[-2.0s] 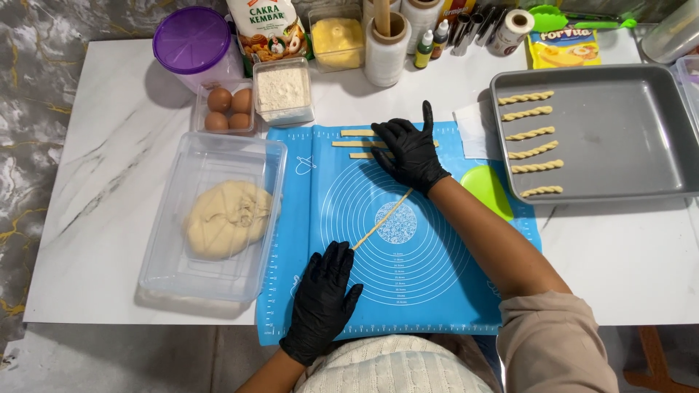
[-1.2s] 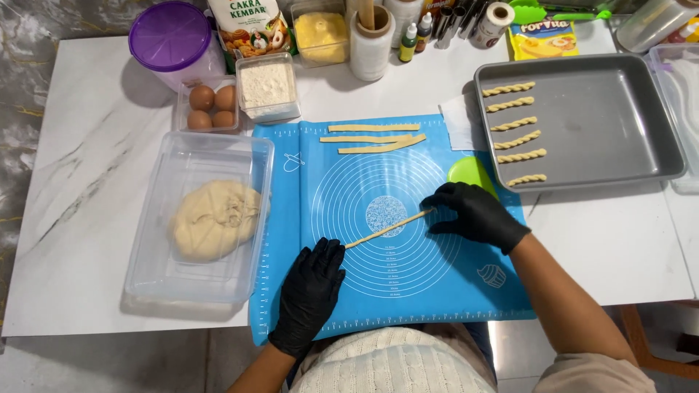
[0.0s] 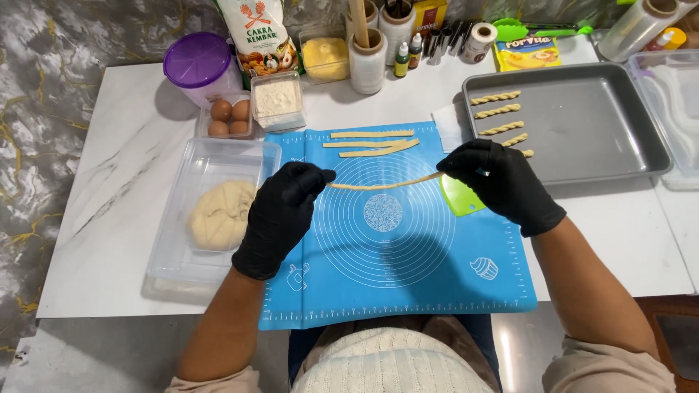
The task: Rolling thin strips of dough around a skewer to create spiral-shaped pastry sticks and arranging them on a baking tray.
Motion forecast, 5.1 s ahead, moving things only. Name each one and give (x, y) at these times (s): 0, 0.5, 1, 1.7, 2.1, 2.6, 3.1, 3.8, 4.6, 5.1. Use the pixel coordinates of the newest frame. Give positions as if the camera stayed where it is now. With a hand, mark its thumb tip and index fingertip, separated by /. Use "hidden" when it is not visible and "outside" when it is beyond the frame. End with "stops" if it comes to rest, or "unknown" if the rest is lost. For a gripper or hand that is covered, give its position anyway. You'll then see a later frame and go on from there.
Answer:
thin dough rope for a twist: (384, 187) (406, 183) (396, 173) (396, 173) (403, 163) (392, 153) (392, 163) (393, 186) stops
left hand: (317, 187)/(331, 171) (395, 162)/(387, 154) (401, 155)/(381, 154) (401, 143)/(396, 141) (408, 139)/(403, 130) (386, 130)/(382, 122) (368, 158)/(372, 150) (374, 188)/(371, 179) stops
right hand: (446, 175)/(438, 166) (421, 159)/(404, 133) (410, 148)/(394, 102) (407, 140)/(400, 86) (416, 122)/(421, 76) (408, 160)/(396, 151) (422, 156)/(417, 149) (414, 188)/(406, 171) stops

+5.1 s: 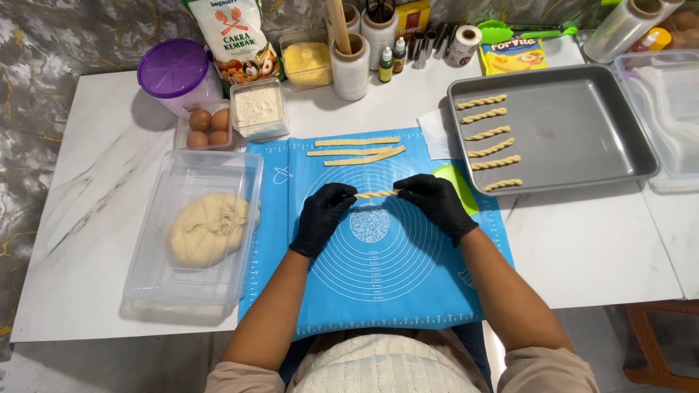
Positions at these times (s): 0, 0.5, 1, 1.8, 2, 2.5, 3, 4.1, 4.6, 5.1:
thin dough rope for a twist: (377, 194) (378, 195) (375, 197) (373, 203) (372, 202) (370, 206) (380, 204) (375, 210) (374, 216) (377, 219)
left hand: (359, 195)/(356, 188) (352, 196)/(356, 193) (353, 198)/(355, 195) (354, 204)/(355, 201) (352, 204)/(354, 199) (345, 201)/(347, 200) (369, 210)/(371, 202) (353, 211)/(356, 206) (351, 216)/(356, 212) (348, 220)/(350, 217)
right hand: (399, 194)/(396, 182) (397, 194)/(396, 177) (396, 199)/(391, 187) (396, 201)/(392, 197) (397, 200)/(394, 194) (397, 202)/(392, 198) (400, 203)/(392, 196) (400, 213)/(394, 206) (404, 223)/(395, 219) (406, 222)/(400, 216)

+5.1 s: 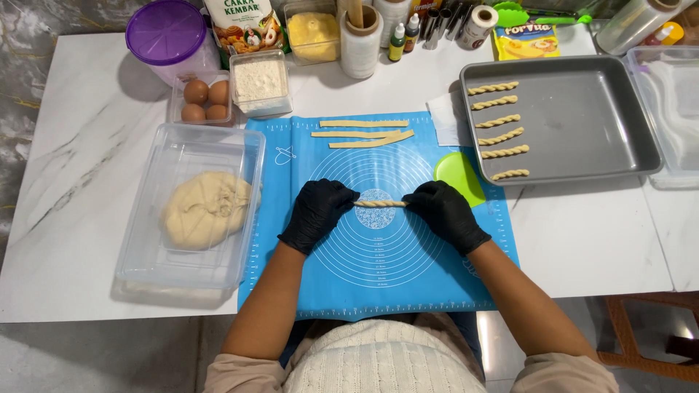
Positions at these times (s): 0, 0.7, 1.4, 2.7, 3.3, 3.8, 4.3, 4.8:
thin dough rope for a twist: (380, 203) (383, 205) (378, 206) (383, 208) (383, 205) (458, 177) (511, 161) (504, 164)
left hand: (352, 203)/(355, 200) (356, 203)/(359, 199) (355, 209)/(356, 197) (364, 210)/(363, 208) (356, 208)/(362, 202) (435, 176)/(439, 172) (489, 159)/(489, 157) (494, 170)/(487, 162)
right hand: (409, 207)/(403, 200) (412, 207)/(406, 198) (409, 209)/(405, 199) (402, 210)/(398, 202) (406, 209)/(404, 203) (475, 185)/(478, 179) (533, 166)/(530, 160) (515, 172)/(519, 162)

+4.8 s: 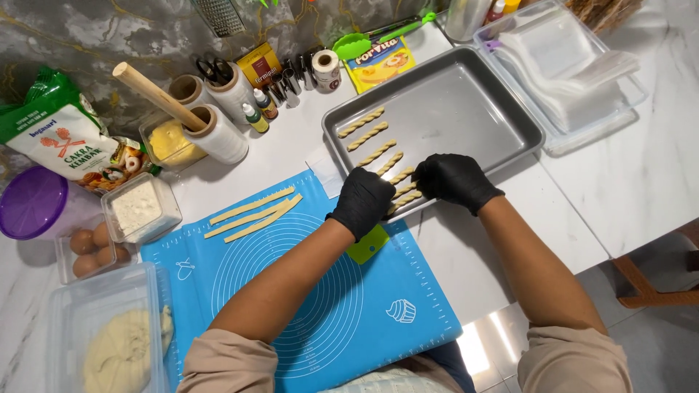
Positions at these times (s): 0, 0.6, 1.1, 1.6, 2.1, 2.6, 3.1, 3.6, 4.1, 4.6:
left hand: (396, 201)/(387, 195) (395, 191)/(387, 190) (370, 185)/(365, 185) (393, 206)/(381, 204) (321, 200)/(326, 189) (232, 243)/(233, 229) (239, 242)/(242, 231) (250, 241)/(252, 231) (240, 240)/(238, 228) (239, 238)/(240, 234)
right hand: (419, 193)/(420, 182) (421, 192)/(422, 182) (419, 192)/(419, 180) (419, 194)/(420, 182) (428, 171)/(421, 166) (330, 229)/(323, 222) (279, 276)/(264, 250) (279, 277)/(266, 250) (310, 206)/(297, 184) (307, 201)/(306, 195)

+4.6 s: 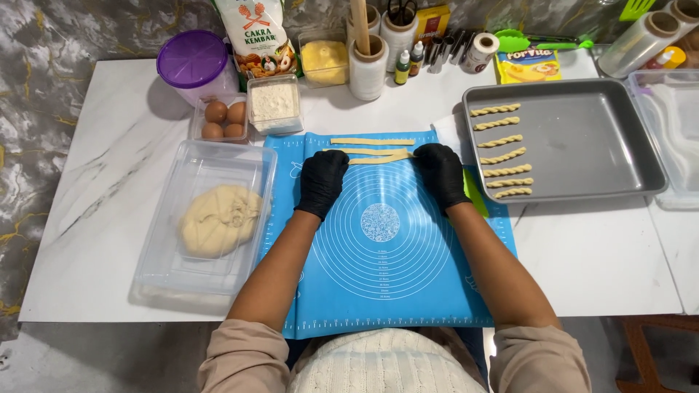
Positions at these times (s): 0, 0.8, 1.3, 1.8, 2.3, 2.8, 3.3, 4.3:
thin cut dough strip: (379, 159) (378, 180) (386, 235) (386, 235) (396, 233) (387, 233) (385, 222) (377, 218)
left hand: (345, 164)/(346, 162) (336, 177)/(337, 174) (344, 234)/(345, 231) (360, 245)/(364, 218) (398, 266)/(396, 229) (390, 274)/(372, 223) (385, 257)/(369, 209) (384, 275)/(353, 207)
right hand: (414, 158)/(416, 153) (416, 176)/(416, 164) (432, 240)/(428, 230) (428, 251)/(424, 230) (401, 261)/(403, 231) (400, 252)/(400, 221) (399, 241)/(401, 207) (393, 216)/(394, 183)

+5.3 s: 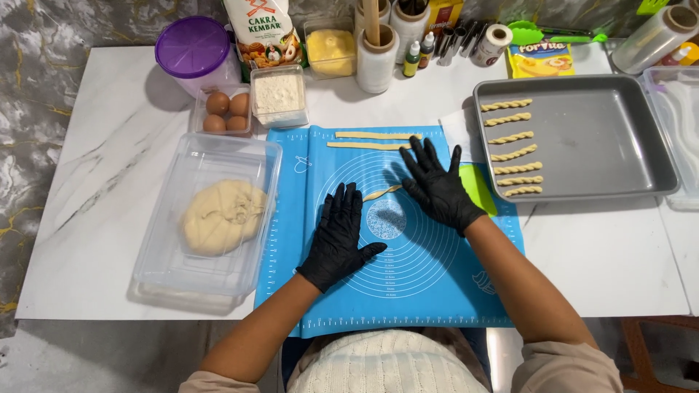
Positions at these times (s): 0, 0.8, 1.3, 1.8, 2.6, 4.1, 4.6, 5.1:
thin cut dough strip: (379, 193) (363, 180) (365, 192) (380, 178) (385, 227) (393, 225) (393, 220) (386, 228)
left hand: (388, 245)/(361, 193) (384, 237)/(360, 186) (378, 274)/(362, 222) (354, 208)/(348, 196) (351, 245)/(351, 224) (400, 285)/(391, 241) (396, 290)/(392, 247) (351, 266)/(349, 236)
right hand: (401, 182)/(398, 150) (356, 175)/(354, 148) (373, 158)/(369, 127) (421, 170)/(416, 157) (429, 233)/(424, 222) (374, 182)/(372, 150) (362, 168)/(364, 137) (402, 177)/(399, 152)

